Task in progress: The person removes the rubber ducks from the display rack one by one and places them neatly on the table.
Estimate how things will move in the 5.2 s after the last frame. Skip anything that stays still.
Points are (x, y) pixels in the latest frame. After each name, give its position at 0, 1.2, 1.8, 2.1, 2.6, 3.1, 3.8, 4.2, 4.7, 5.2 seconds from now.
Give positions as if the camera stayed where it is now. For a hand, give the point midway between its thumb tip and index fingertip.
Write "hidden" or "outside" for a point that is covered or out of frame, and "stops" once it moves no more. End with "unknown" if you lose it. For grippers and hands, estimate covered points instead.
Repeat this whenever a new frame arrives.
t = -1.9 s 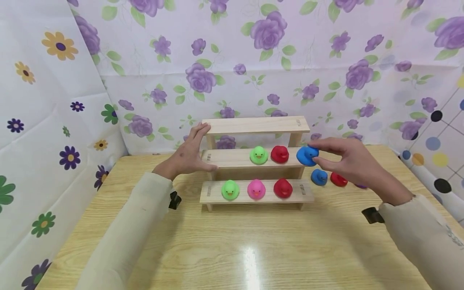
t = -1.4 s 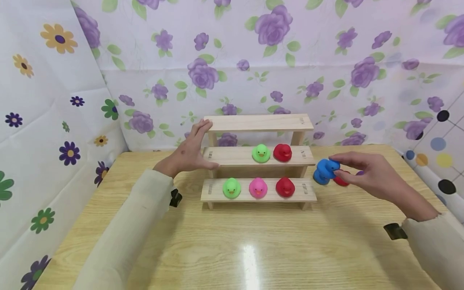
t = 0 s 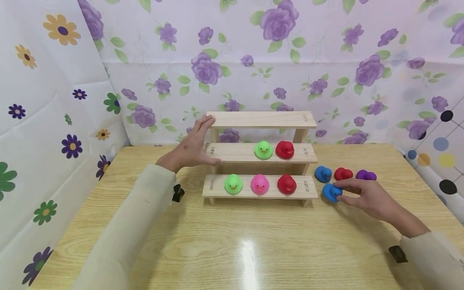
green rubber duck: (264, 150) (264, 150) (264, 150) (264, 150) (264, 150) (264, 150) (264, 150) (264, 150) (262, 149) (273, 137)
right hand: (331, 192) (329, 194) (329, 164) (316, 152) (300, 143) (285, 141) (264, 147) (260, 149) (259, 148) (271, 136)

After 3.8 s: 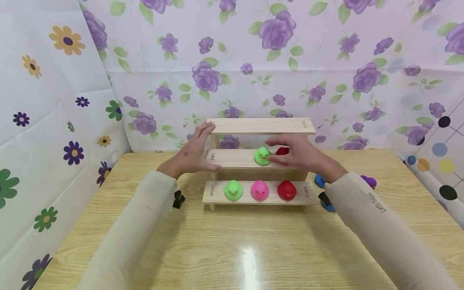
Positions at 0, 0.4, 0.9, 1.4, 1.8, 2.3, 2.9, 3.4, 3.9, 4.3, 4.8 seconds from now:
green rubber duck: (262, 156) (262, 156) (262, 155) (272, 142) (294, 147) (323, 158) (350, 172) (357, 190) (355, 201) (354, 204) (352, 204)
right hand: (264, 152) (260, 155) (259, 153) (271, 142) (293, 145) (321, 157) (348, 171) (355, 189) (354, 201) (353, 203) (352, 192)

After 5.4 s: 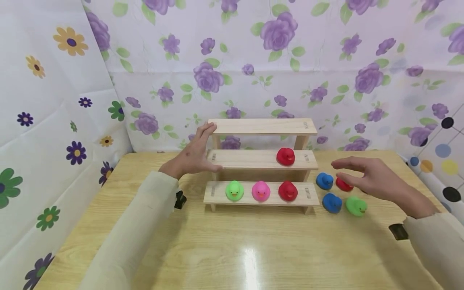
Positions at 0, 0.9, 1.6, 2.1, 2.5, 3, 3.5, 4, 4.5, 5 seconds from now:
red rubber duck: (286, 156) (286, 156) (285, 156) (295, 154) (311, 153) (329, 160) (358, 175) (380, 196) (378, 206) (379, 208)
right hand: (329, 170) (290, 152) (281, 156) (291, 154) (306, 153) (326, 160) (354, 174) (373, 195) (371, 206) (374, 206)

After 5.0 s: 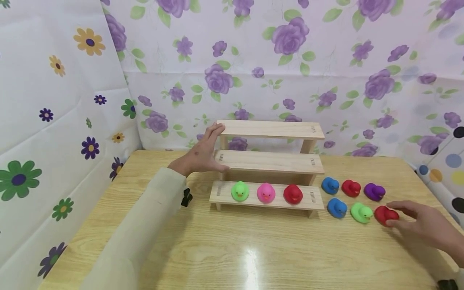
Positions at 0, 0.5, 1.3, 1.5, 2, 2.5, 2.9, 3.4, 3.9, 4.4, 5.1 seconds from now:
green rubber duck: (240, 191) (240, 191) (240, 191) (240, 191) (240, 191) (240, 191) (240, 191) (240, 192) (239, 191) (243, 188) (285, 187)
right hand: (380, 213) (359, 185) (297, 180) (286, 180) (264, 182) (244, 187) (237, 188) (235, 190) (234, 190) (240, 186) (284, 187)

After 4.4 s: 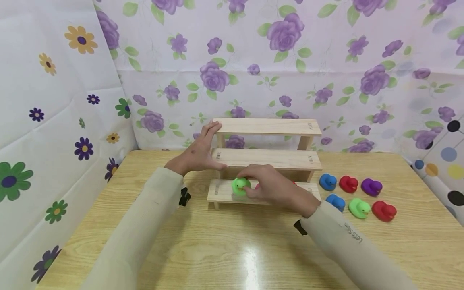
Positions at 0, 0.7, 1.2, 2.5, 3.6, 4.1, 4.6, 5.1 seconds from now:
green rubber duck: (241, 186) (283, 184) (314, 193) (344, 225) stops
right hand: (237, 185) (282, 184) (312, 191) (343, 224) (347, 218) (335, 207) (307, 197) (293, 189)

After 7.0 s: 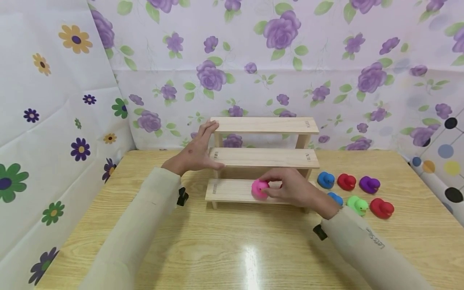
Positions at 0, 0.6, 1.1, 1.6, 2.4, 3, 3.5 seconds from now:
pink rubber duck: (260, 189) (276, 182) (306, 184) (335, 194) (365, 213) (372, 227) (371, 232)
right hand: (257, 186) (274, 179) (303, 180) (333, 190) (365, 210) (371, 225) (369, 231)

